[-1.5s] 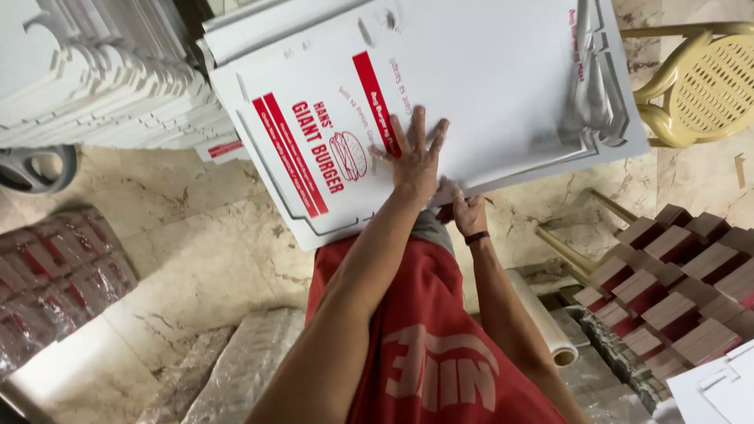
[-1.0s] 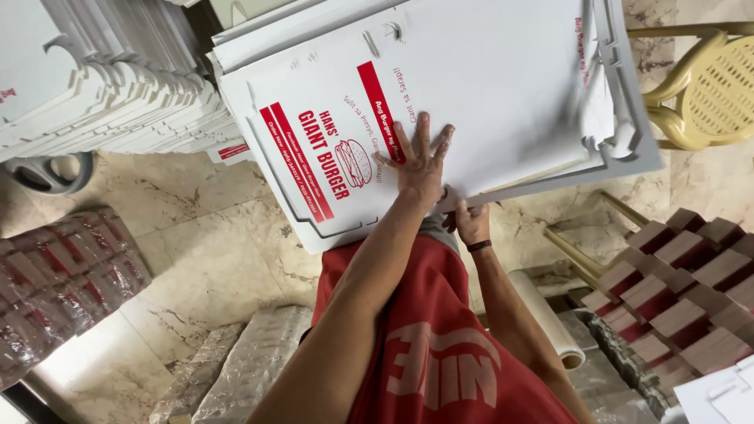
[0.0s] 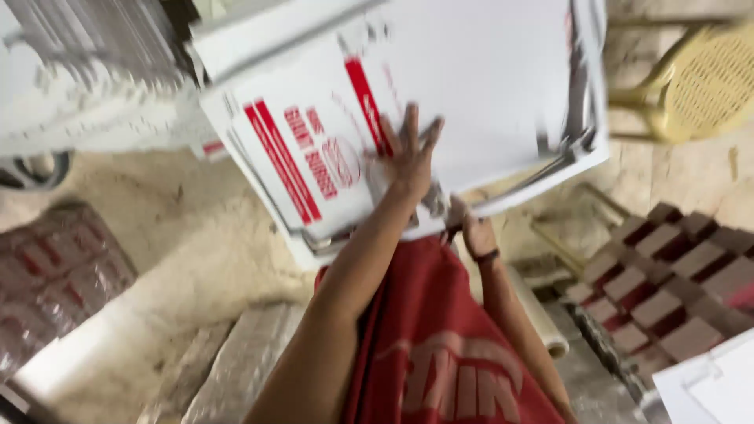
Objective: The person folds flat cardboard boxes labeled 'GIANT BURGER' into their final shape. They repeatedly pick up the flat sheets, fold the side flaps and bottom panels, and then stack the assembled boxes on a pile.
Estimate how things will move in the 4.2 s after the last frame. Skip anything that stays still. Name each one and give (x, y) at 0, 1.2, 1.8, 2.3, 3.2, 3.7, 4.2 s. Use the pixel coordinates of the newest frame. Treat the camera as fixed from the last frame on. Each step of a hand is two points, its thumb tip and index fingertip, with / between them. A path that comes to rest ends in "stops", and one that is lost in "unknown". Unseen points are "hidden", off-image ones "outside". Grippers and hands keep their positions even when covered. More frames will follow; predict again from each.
die-cut Giant Burger box blanks: (406, 118) (409, 103) stops
white cardboard offcut frames: (406, 127) (399, 117) (410, 121) (403, 124) (420, 126) (416, 74) (444, 126)
left hand: (417, 159)/(439, 124) (284, 215)/(290, 213) (287, 216)/(283, 214) (290, 209)/(273, 205) (278, 211)/(269, 207) (176, 218)/(170, 224) (174, 271)/(152, 258)
right hand: (467, 215)/(464, 202) (600, 91)/(602, 96) (586, 39)/(620, 45) (592, 64)/(606, 53) (602, 69)/(623, 43) outside outside

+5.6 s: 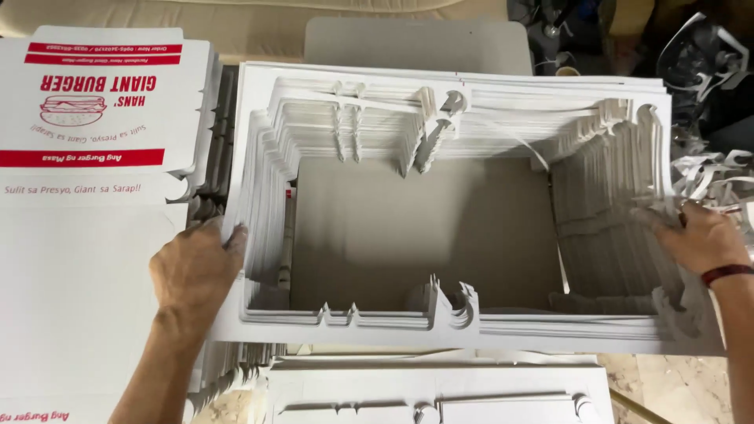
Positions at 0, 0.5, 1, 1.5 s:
die-cut Giant Burger box blanks: (436, 413) (436, 413) (436, 413) outside
white cardboard offcut frames: (454, 206) (447, 211) (448, 207) (384, 242)
left hand: (245, 229)/(220, 248) (290, 357)/(297, 312) (283, 353)/(298, 323) outside
right hand: (639, 214)/(676, 223) (590, 360)/(590, 317) (596, 342)/(562, 315) outside

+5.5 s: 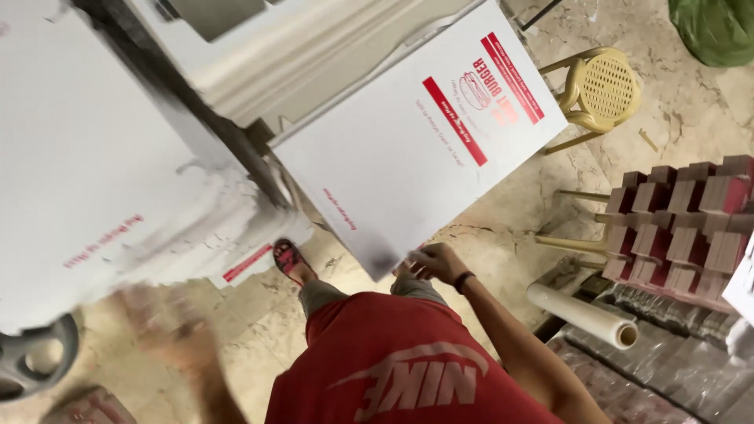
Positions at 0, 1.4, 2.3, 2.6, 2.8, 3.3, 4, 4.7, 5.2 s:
untrimmed Giant Burger cardboard sheets: (418, 139) (435, 131) (436, 127) (420, 146) (415, 142) (435, 133) (422, 139) (435, 135) (460, 121)
left hand: (131, 352)/(144, 305) (364, 239)/(336, 251) (360, 242)/(339, 248) (368, 238)/(347, 241) (368, 244)/(344, 246) (361, 252)/(368, 235) (399, 247)/(389, 232) (421, 228)/(410, 219) (427, 209)/(415, 199)
right hand: (407, 254)/(407, 265) (542, 111)/(553, 111) (540, 110)/(550, 108) (536, 115)/(546, 113) (535, 115)/(543, 113) (534, 114)/(546, 111) (509, 175)/(491, 196) (557, 117)/(543, 119) (617, 124)/(570, 141)

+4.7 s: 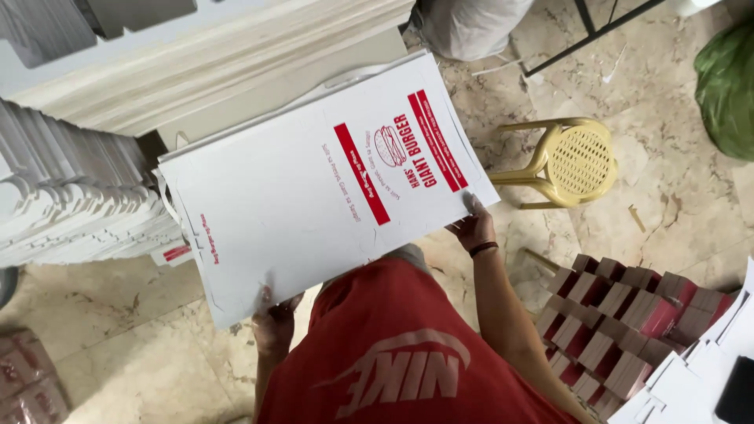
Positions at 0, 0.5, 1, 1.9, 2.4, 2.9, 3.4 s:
left hand: (273, 288)/(275, 272) (249, 280)/(253, 262) (252, 276)/(260, 258) (227, 279)/(236, 267) (246, 299)/(244, 293) (245, 312)/(226, 307) (339, 233)/(302, 212)
right hand: (473, 198)/(464, 195) (524, 223)/(479, 227) (533, 194)/(488, 203) (529, 175)/(490, 170) (486, 201)/(493, 193) (480, 210)/(474, 204) (472, 206)/(474, 225)

